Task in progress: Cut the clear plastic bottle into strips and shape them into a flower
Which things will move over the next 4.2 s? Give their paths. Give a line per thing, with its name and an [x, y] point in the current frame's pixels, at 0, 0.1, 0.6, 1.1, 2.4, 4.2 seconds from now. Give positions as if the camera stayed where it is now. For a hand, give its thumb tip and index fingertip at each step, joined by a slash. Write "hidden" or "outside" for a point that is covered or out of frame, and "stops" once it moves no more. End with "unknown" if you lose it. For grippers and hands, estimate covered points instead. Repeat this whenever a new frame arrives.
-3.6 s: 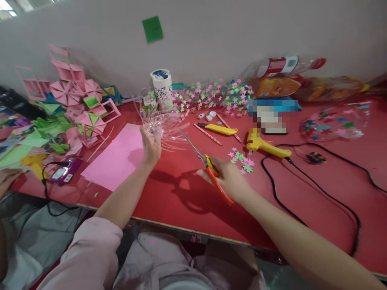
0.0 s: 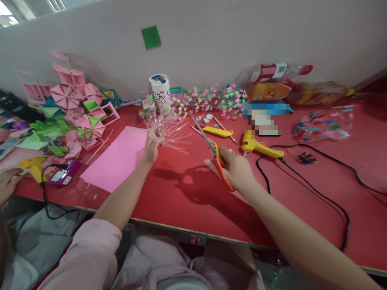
left hand: [160, 137]/[159, 132] [161, 137]/[159, 132] [169, 137]/[162, 134] unknown

